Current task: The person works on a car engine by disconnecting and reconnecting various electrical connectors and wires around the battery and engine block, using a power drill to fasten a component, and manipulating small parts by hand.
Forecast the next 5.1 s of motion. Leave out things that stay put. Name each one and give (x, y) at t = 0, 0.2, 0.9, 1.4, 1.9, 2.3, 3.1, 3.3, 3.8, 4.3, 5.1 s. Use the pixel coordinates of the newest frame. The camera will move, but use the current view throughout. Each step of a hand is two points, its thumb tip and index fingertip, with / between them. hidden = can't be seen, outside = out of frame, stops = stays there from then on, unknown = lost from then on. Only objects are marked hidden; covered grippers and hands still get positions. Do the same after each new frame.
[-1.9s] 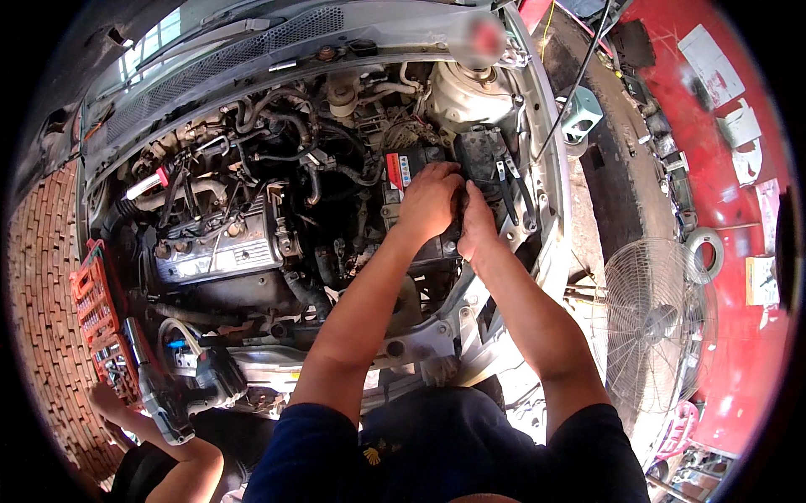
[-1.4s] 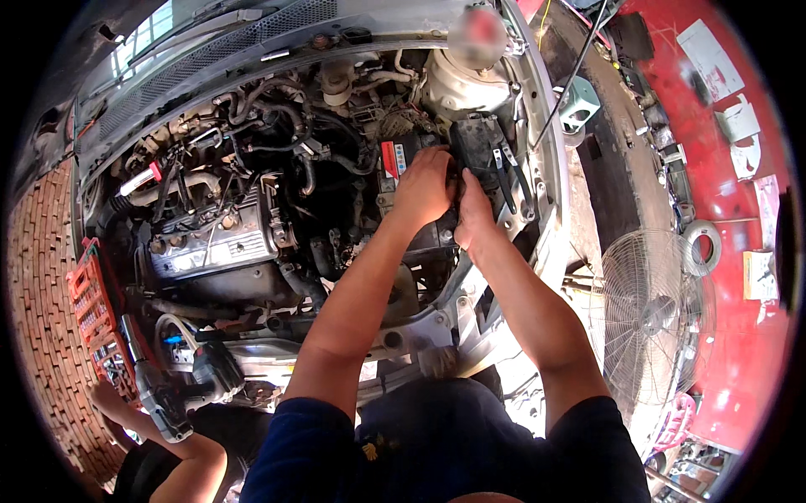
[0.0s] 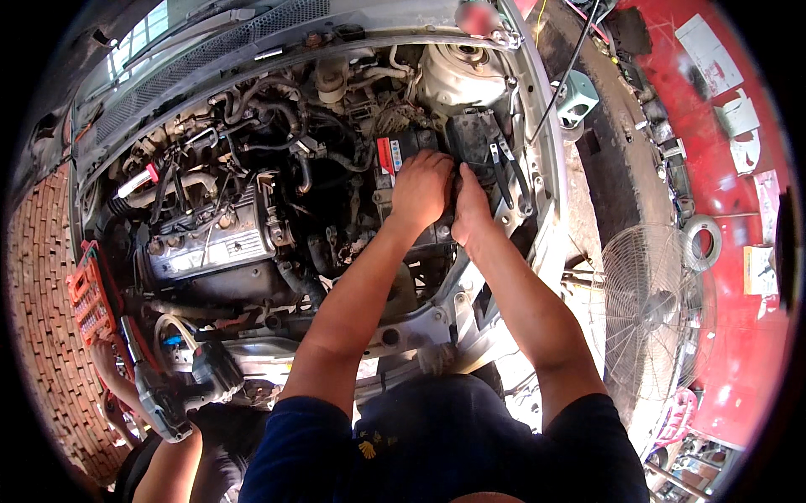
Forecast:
left hand: (447, 177)/(447, 165) (444, 181)/(445, 162) (433, 187)/(428, 173) (434, 183)/(434, 171) (431, 182)/(432, 172) (433, 184)/(435, 172) (437, 187)/(436, 173) (436, 187)/(435, 172) (448, 188)/(439, 181) stops
right hand: (457, 163)/(438, 168) (452, 178)/(447, 174) (442, 169)/(441, 166) (437, 164)/(433, 158) (434, 167)/(429, 160) (433, 171)/(431, 164) (448, 173)/(451, 173) (455, 177)/(453, 173) (463, 171)/(467, 168) (462, 169)/(467, 164) (455, 167)/(459, 161)

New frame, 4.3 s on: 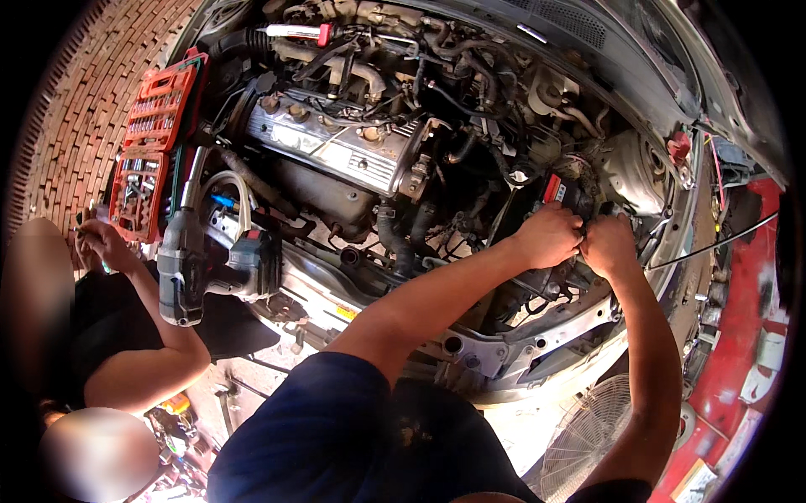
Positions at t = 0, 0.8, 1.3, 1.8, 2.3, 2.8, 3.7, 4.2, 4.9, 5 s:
thin metal hook rod: (330, 140) (330, 140) (330, 140) (330, 140) (339, 144) (348, 150) (507, 217) (498, 217) (507, 205) (509, 202)
left hand: (573, 253)/(569, 242) (571, 250)/(572, 240) (572, 252)/(570, 242) (509, 286)/(520, 242) (413, 294)/(413, 269) (401, 301)/(403, 286) (405, 295)/(406, 283) (405, 294)/(406, 282) (502, 222)/(506, 197) (504, 215)/(507, 197)
right hand: (587, 246)/(593, 244) (586, 241)/(591, 238) (588, 239)/(596, 236) (565, 237)/(576, 216) (332, 156)/(330, 146) (311, 199)/(318, 194) (532, 212)/(535, 202) (511, 212)/(513, 205) (524, 218)/(522, 210) (521, 216)/(519, 213)

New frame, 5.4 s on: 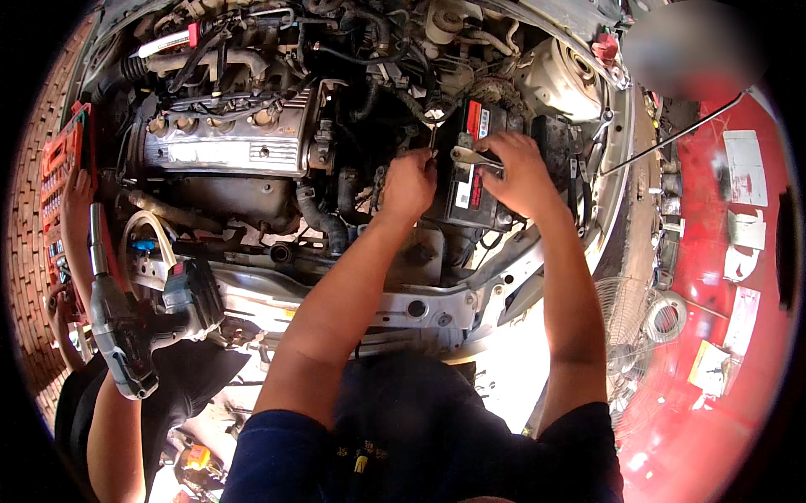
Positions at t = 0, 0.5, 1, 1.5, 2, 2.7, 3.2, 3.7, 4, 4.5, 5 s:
thin metal hook rod: (432, 141) (446, 150) hidden hidden hidden hidden hidden hidden hidden hidden hidden
small metal nut: hidden hidden hidden hidden hidden (477, 146) (463, 157) hidden hidden hidden hidden
left hand: (429, 165)/(430, 154) (431, 164)/(434, 159) (431, 167)/(437, 161) (459, 160)/(438, 171) (466, 164)/(441, 172) (471, 162)/(443, 163) (471, 171)/(449, 164) (475, 165)/(458, 160) (483, 165)/(464, 163) (477, 157)/(466, 162) (471, 153)/(460, 162)
right hand: (482, 170)/(481, 148) (478, 163)/(479, 145) (475, 163)/(475, 144) (474, 166)/(474, 152) (544, 21)/(563, 26) (479, 146)/(483, 142) (467, 160)/(468, 152) (470, 152)/(475, 147) (472, 147)/(483, 142) (472, 147)/(488, 144) (465, 146)/(478, 139)

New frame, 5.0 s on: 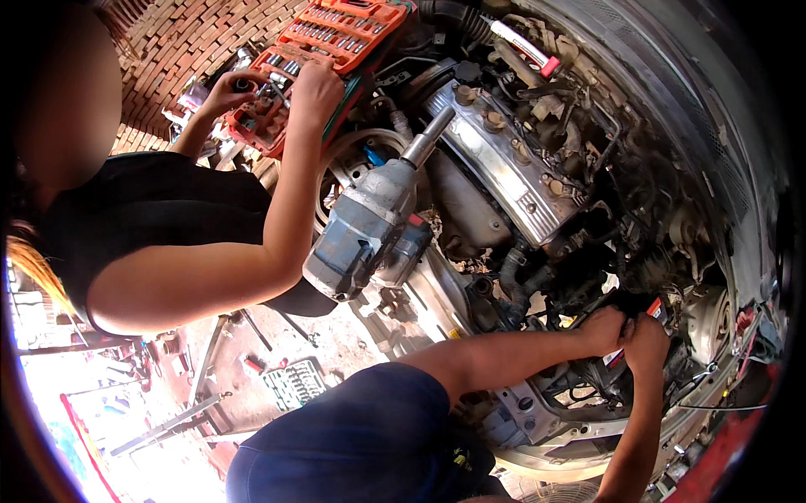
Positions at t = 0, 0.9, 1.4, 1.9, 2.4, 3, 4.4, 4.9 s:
cordless impact wrench: (368, 226) (368, 226) (368, 226) (368, 226) (368, 226) (368, 226) (368, 226) (433, 232)
left hand: (628, 329)/(615, 328) (616, 338)/(611, 336) (626, 334)/(616, 331) (628, 332)/(616, 327) (632, 329)/(618, 328) (625, 358)/(620, 358) (633, 347)/(621, 331) (639, 368)/(624, 357)
right hand: (631, 322)/(640, 324) (621, 330)/(636, 326) (629, 330)/(641, 326) (634, 320)/(640, 328) (637, 322)/(644, 324) (630, 353)/(641, 350) (457, 313)/(482, 228) (403, 280)/(421, 236)

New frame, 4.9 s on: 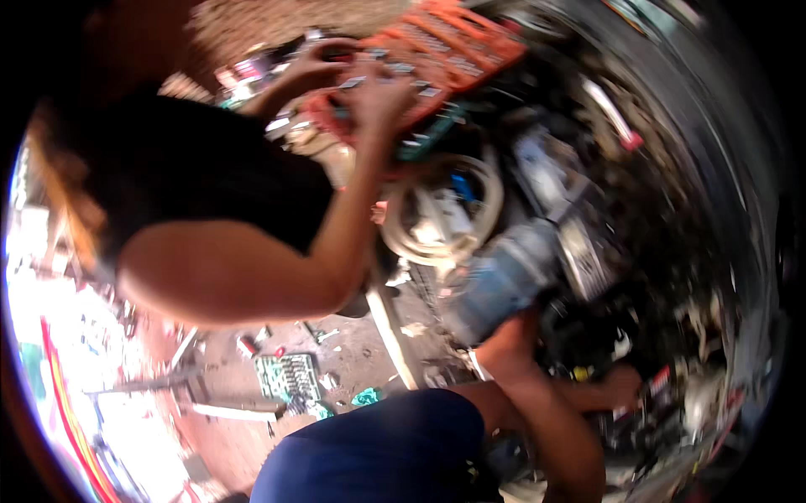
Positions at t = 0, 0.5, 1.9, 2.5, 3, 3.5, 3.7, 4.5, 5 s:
cordless impact wrench: (504, 279) (693, 467) (612, 437) (645, 414) (675, 404) (671, 395) (671, 396) (675, 391) (691, 396)
left hand: (637, 406)/(624, 395) (629, 385)/(613, 370) (632, 382)/(617, 367) (625, 379)/(618, 366) (634, 384)/(617, 370) (633, 383)/(622, 368) (635, 385)/(622, 373) (632, 383)/(627, 368) (645, 363)/(650, 356)
right hand: (451, 316)/(476, 277) (620, 454)/(652, 414) (582, 467)/(631, 422) (622, 432)/(640, 404) (663, 403)/(655, 407) (661, 403)/(654, 406) (661, 406)/(656, 409) (661, 403)/(659, 402) (671, 399)/(668, 413)

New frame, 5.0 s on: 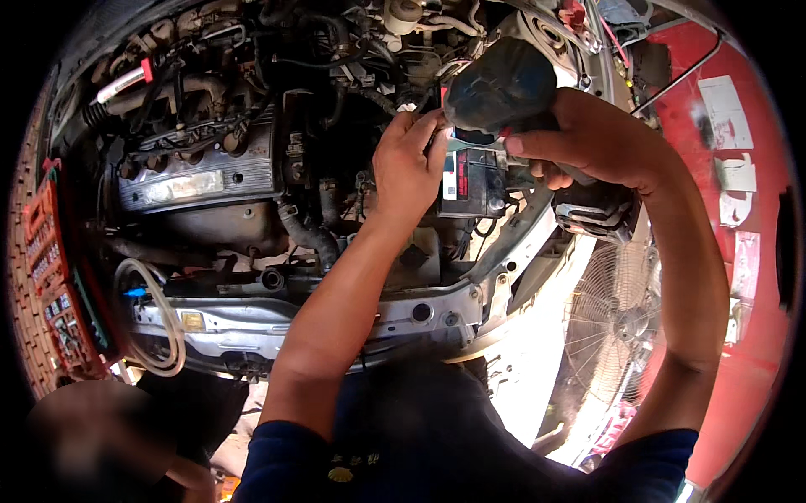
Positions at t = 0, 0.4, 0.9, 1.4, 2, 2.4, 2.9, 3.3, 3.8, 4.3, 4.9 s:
cordless impact wrench: (529, 119) (580, 232) (605, 184) (592, 156) (585, 159) (579, 169) (584, 173) (583, 174) (575, 173) (576, 186) (600, 182)
metal battery hold-down bracket: (469, 146) (483, 141) (498, 135) (510, 131) (492, 150) (495, 157) (493, 150) (495, 150) (492, 148) hidden hidden
left hand: (445, 135)/(443, 123) (498, 207)/(495, 184) (527, 158)/(522, 142) (518, 142)/(516, 130) (488, 161)/(482, 148) (493, 167)/(491, 143) (500, 168)/(489, 141) (503, 169)/(493, 144) (501, 168)/(492, 141) (506, 141)/(496, 129) (524, 145)/(517, 135)
right hand: (511, 145)/(535, 156) (532, 206)/(518, 194) (599, 182)/(584, 194) (584, 138)/(568, 158) (565, 139)/(569, 164) (559, 140)/(559, 170) (562, 137)/(567, 172) (560, 140)/(563, 176) (562, 137)/(562, 159) (568, 134)/(551, 150) (588, 145)/(589, 148)

